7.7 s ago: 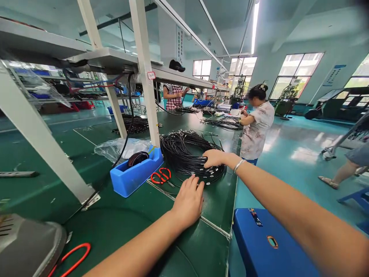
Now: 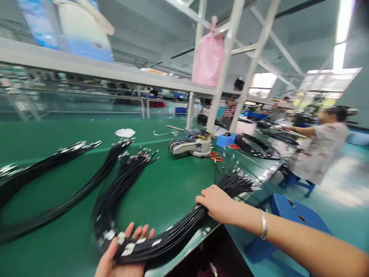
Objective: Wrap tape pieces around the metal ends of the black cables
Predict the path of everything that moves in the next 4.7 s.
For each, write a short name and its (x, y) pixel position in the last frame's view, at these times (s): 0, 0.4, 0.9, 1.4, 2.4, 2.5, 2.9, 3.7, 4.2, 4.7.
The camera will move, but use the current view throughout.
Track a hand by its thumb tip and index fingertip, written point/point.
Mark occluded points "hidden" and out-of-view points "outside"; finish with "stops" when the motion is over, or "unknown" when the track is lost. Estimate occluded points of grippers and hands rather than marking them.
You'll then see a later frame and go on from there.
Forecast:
large bundle of black cables: (135, 249) (150, 259) (163, 257) stops
small bunch of black cables: hidden hidden (152, 222) (160, 217) (140, 227) (151, 193) (144, 228) (139, 213) (159, 199) (157, 199)
left hand: (125, 240)/(131, 223) (139, 248)/(138, 228) (132, 249)/(133, 242) (143, 212)/(144, 213) (114, 182)/(112, 182) (113, 168)/(112, 171) (87, 263)/(88, 261) (110, 254)/(116, 248) (132, 192)/(135, 191) (134, 189)/(138, 185)
right hand: (214, 206)/(203, 203) (154, 244)/(153, 246) (162, 223)/(156, 230) (171, 222)/(169, 228) (154, 235)/(154, 252) (160, 207)/(158, 216) (141, 252)/(147, 248) (142, 227)/(143, 232) (154, 211)/(160, 222) (154, 207)/(151, 220)

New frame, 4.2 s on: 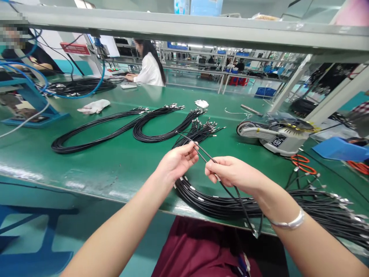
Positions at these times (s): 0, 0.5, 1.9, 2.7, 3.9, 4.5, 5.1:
small bunch of black cables: (210, 160) (209, 159) (186, 165) (192, 162) (197, 161) (206, 152) (215, 153)
left hand: (192, 144)/(195, 144) (194, 143)/(198, 141) (175, 168)/(178, 168) (188, 161)/(189, 161) (189, 149)/(191, 146) (183, 167)/(177, 172) (181, 176)/(183, 180)
right hand: (205, 166)/(206, 177) (206, 163)/(200, 171) (188, 172)/(189, 177) (186, 168)/(191, 174) (191, 164)/(185, 168) (202, 156)/(197, 159) (210, 159)/(203, 161)

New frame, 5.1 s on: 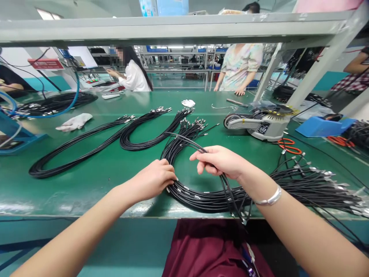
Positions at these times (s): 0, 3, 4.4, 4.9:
small bunch of black cables: (202, 151) (187, 172) (205, 158) (203, 162)
right hand: (197, 158)/(191, 161) (186, 180)/(183, 193) (199, 165)/(194, 168) (197, 168)/(189, 167)

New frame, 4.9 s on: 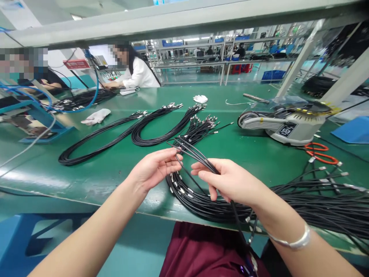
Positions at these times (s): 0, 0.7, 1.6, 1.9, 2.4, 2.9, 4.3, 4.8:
small bunch of black cables: (209, 166) (237, 133) (217, 141) (243, 118) (272, 109) (278, 91) (321, 96) (305, 111)
left hand: (176, 153)/(181, 150) (225, 215)/(236, 208) (171, 154)/(174, 151) (168, 165)/(171, 160) (168, 161)/(173, 157) (170, 160)/(175, 159) unknown
right hand: (201, 173)/(193, 170) (223, 148)/(218, 142) (212, 146)/(205, 155) (241, 124)/(230, 125) (278, 111)/(260, 116) (279, 103)/(261, 105) (293, 120)/(296, 122) (291, 132)/(283, 134)

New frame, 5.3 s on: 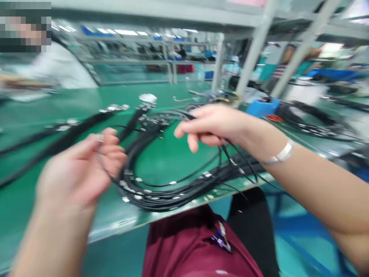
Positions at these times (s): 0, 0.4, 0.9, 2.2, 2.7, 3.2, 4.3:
small bunch of black cables: (187, 116) (138, 187) (142, 180) (159, 147) (183, 90) (203, 64) (199, 91)
right hand: (182, 132)/(179, 140) (124, 202)/(125, 213) (119, 197)/(129, 208) (147, 167)/(153, 165) (175, 101)/(174, 107) (198, 86)/(198, 90) (191, 100)/(190, 110)

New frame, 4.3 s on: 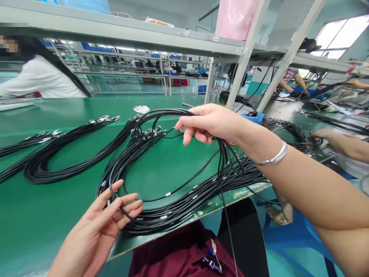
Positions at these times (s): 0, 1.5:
small bunch of black cables: (187, 114) (217, 96)
left hand: (124, 202)/(122, 184) (123, 178)/(127, 186)
right hand: (180, 122)/(179, 131) (209, 107)/(205, 112)

